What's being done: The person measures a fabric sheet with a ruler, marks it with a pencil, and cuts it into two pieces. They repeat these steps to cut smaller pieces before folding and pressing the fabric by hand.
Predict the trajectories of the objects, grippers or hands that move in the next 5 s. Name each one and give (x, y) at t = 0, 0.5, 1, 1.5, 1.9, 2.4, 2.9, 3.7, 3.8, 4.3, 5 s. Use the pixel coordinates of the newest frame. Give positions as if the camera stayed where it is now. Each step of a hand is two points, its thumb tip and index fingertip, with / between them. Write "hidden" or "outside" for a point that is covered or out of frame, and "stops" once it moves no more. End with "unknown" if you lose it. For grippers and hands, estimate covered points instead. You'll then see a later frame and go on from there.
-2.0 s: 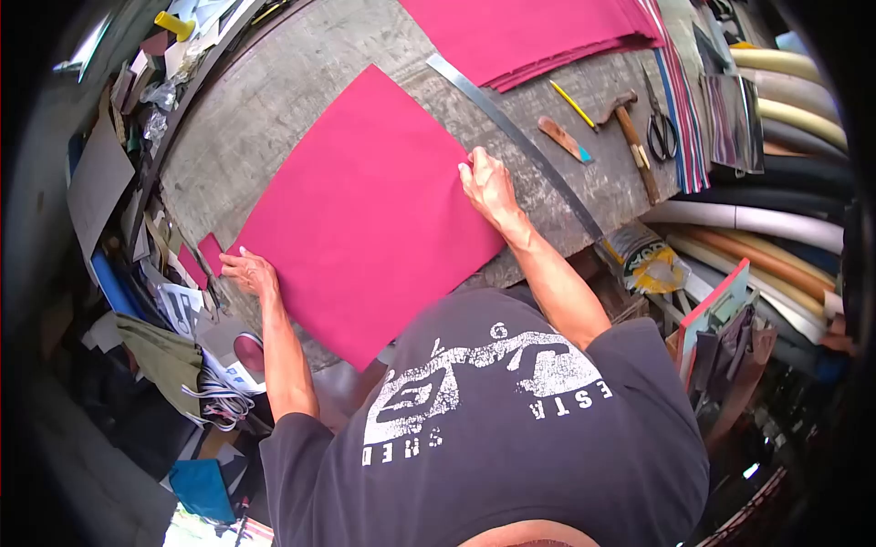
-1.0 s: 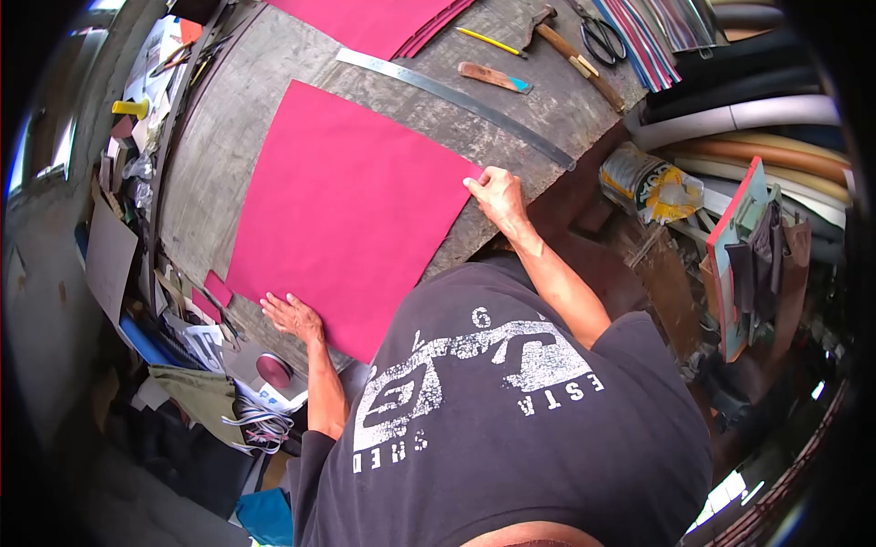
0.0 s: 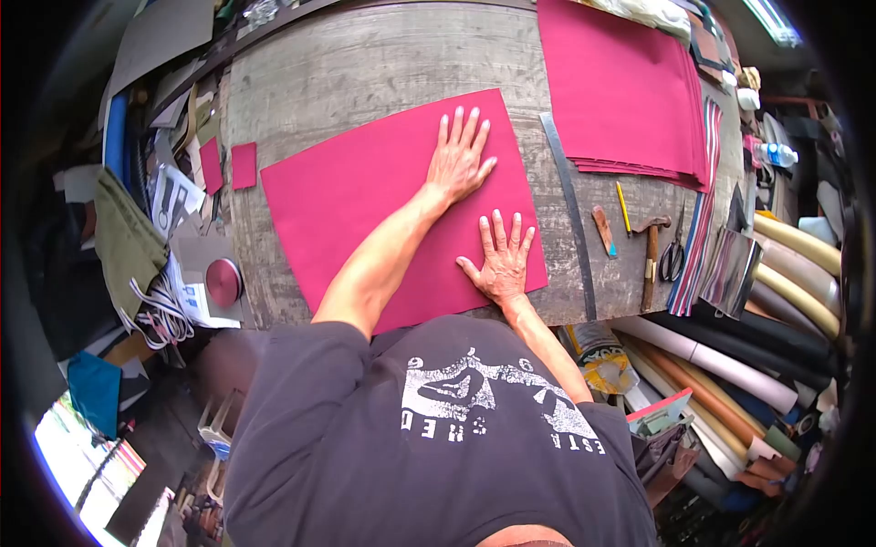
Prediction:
long steel ruler: (574, 213) (574, 213) (571, 208) (573, 217) (547, 261) (547, 259) (551, 260) (553, 257) (553, 258) (554, 244) (556, 258)
left hand: (494, 159)/(485, 122) (358, 278)/(327, 255) (357, 274)/(331, 256) (427, 292)/(402, 275) (452, 302)/(448, 286) (462, 309)/(458, 298) (464, 311)/(459, 299) (464, 309)/(463, 299) (466, 309)/(463, 300) (397, 309)/(375, 295) (465, 312)/(460, 295)
right hand: (459, 261)/(483, 218) (461, 261)/(484, 222) (580, 274)/(598, 257) (600, 270)/(597, 264) (589, 268)/(598, 256) (585, 261)/(599, 247) (591, 262)/(605, 248) (592, 262)/(603, 247) (592, 261)/(602, 247) (593, 261)/(604, 250) (590, 265)/(600, 254)

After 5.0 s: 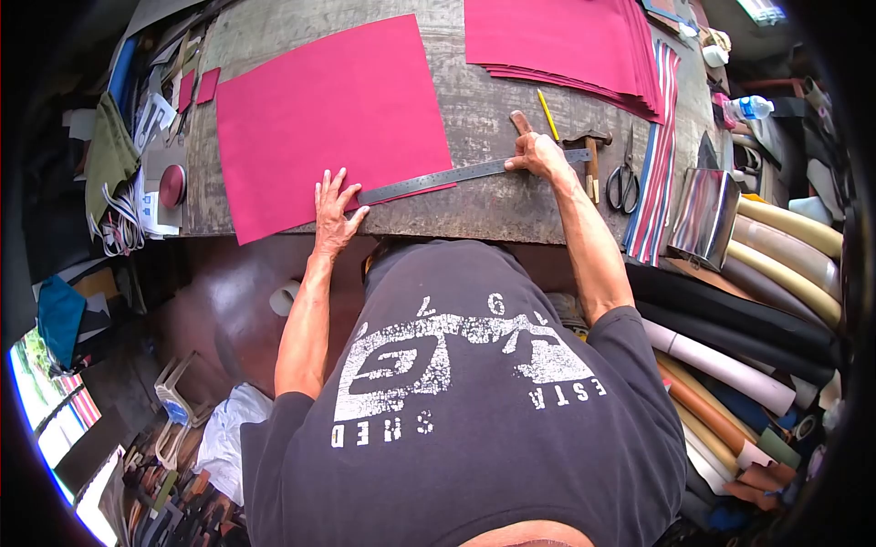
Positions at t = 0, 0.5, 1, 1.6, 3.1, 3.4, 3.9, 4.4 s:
left hand: (363, 208)/(357, 185) (332, 203)/(327, 183) (364, 206)/(359, 189) stops
right hand: (508, 168)/(521, 159) (509, 167)/(524, 161) (508, 169)/(522, 160) (509, 166)/(524, 158) (502, 180)/(508, 160) (501, 173)/(501, 161) (499, 174)/(498, 165) (499, 171)/(501, 172)

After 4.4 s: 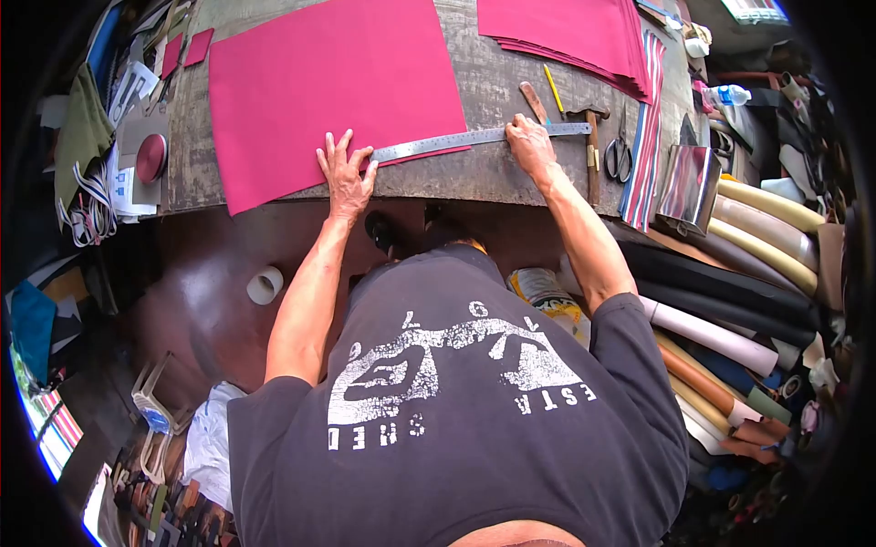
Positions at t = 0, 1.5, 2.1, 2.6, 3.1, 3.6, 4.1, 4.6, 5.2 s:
long steel ruler: (482, 137) (473, 142) (473, 140) (470, 140) (470, 139) (475, 135) (490, 133) (493, 130) (475, 11)
yellow pencil: (553, 90) (422, 104) (370, 136) (367, 140) (371, 138) (508, 100) (533, 121) (530, 117) (518, 9)
left hand: (374, 164)/(369, 150) (443, 183)/(418, 147) (442, 184)/(412, 149) (442, 185)/(411, 149) (442, 185)/(413, 151) (439, 182)/(414, 145) (435, 185)/(420, 143) (428, 181)/(419, 143) (379, 24)/(387, 15)
right hand: (514, 136)/(514, 137) (418, 110)/(407, 101) (365, 147)/(366, 142) (363, 155)/(368, 149) (364, 153)/(367, 148) (496, 107)/(494, 96) (530, 134)/(524, 122) (532, 133)/(529, 121) (522, 18)/(511, 7)

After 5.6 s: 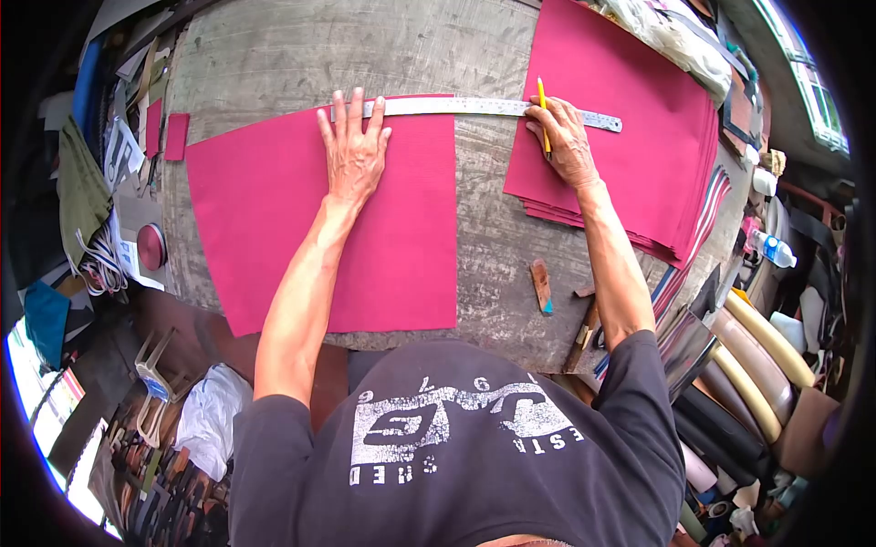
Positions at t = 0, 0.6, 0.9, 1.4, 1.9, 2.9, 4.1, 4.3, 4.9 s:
long steel ruler: (482, 105) (477, 105) (477, 104) (478, 105) (445, 107) (429, 107) (508, 107) (513, 106) (301, 247)
yellow pencil: (543, 116) (540, 107) (539, 103) (534, 103) (386, 82) (332, 100) (516, 302) (516, 312) (516, 312)
flat brown knife with teal tip: (542, 287) (542, 287) (542, 287) (542, 287) (542, 287) (542, 287) (542, 287) (542, 287) (495, 319)
left hand: (388, 130)/(381, 97) (385, 139)/(362, 106) (385, 139)/(366, 108) (388, 141)/(377, 110) (389, 144)/(372, 115) (387, 147)/(367, 108) (391, 112)/(397, 99) (390, 112)/(392, 104) (325, 308)/(329, 305)
right hand: (533, 124)/(533, 108) (525, 113)/(523, 98) (524, 111)/(521, 97) (527, 111)/(520, 98) (350, 90)/(356, 87) (305, 109)/(318, 107) (514, 319)/(523, 309) (527, 312)/(541, 304) (492, 334)/(498, 325)

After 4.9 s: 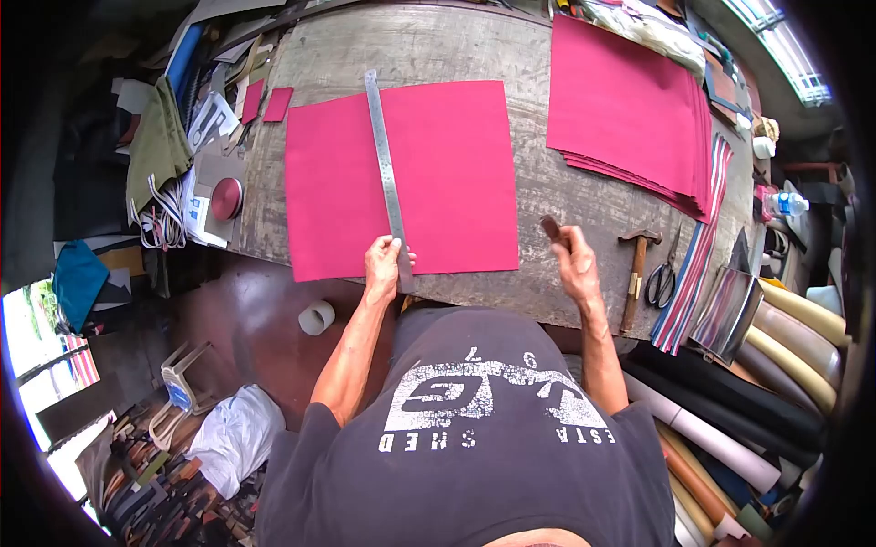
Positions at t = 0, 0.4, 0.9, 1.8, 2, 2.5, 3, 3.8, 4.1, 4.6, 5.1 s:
long steel ruler: (387, 178) (397, 186) (447, 167) (407, 197) (408, 189) (412, 180) (412, 189) (425, 191) (419, 192) (413, 191) (411, 184)
flat brown knife with teal tip: (554, 232) (442, 281) (448, 297) (435, 310) (438, 310) (442, 301) (419, 297) (439, 297) (425, 298) (417, 298) (413, 298)
left hand: (400, 237)/(403, 238) (405, 244)/(407, 245) (436, 251)/(444, 240) (402, 126)/(401, 99) (403, 123)/(402, 97) (404, 121)/(405, 96) (413, 136)/(406, 95) (415, 150)/(406, 94) (414, 152)/(405, 94) (411, 154)/(405, 94) (410, 155)/(406, 101)
right hand: (554, 247)/(558, 238) (428, 285)/(438, 280) (435, 302)/(442, 289) (418, 312)/(422, 312) (422, 303)/(424, 305) (427, 294)/(429, 298) (415, 304)/(425, 288) (439, 299)/(450, 291) (426, 305)/(437, 291) (415, 305)/(424, 291) (422, 305)/(425, 288)

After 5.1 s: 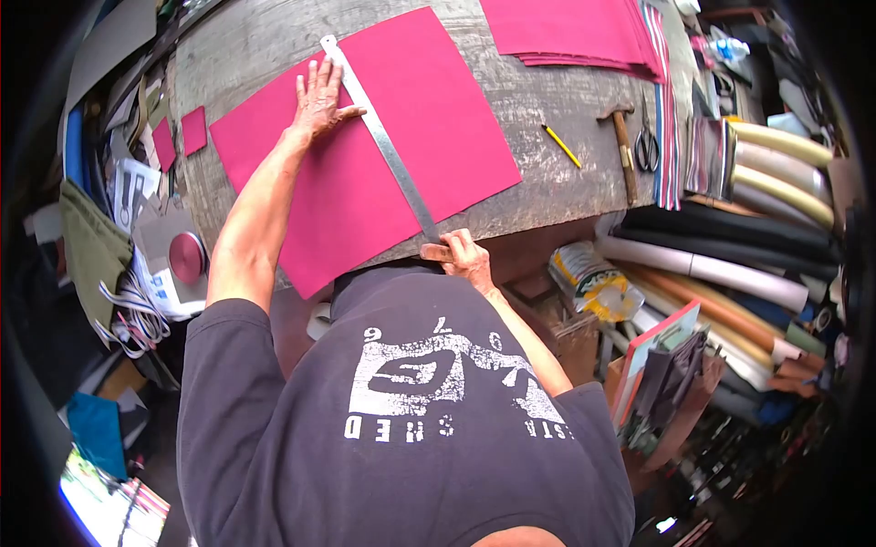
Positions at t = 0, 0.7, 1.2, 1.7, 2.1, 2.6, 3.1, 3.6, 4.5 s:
long steel ruler: (382, 139) (391, 153) (388, 153) (385, 149) (384, 147) (384, 147) (384, 143) (374, 131) (367, 124)
flat brown knife with teal tip: (437, 253) (465, 259) (458, 257) (458, 255) (450, 254) (452, 250) (532, 194) (378, 46) (349, 39)
left hand: (363, 112)/(336, 61) (404, 195)/(368, 119) unknown
right hand: (447, 256)/(445, 238) (468, 256)/(459, 235) (469, 259)/(448, 236) (471, 259)/(447, 236) (457, 256)/(442, 235) (460, 254)/(447, 235) (519, 185)/(510, 189) (362, 44)/(360, 38) (334, 40)/(334, 37)

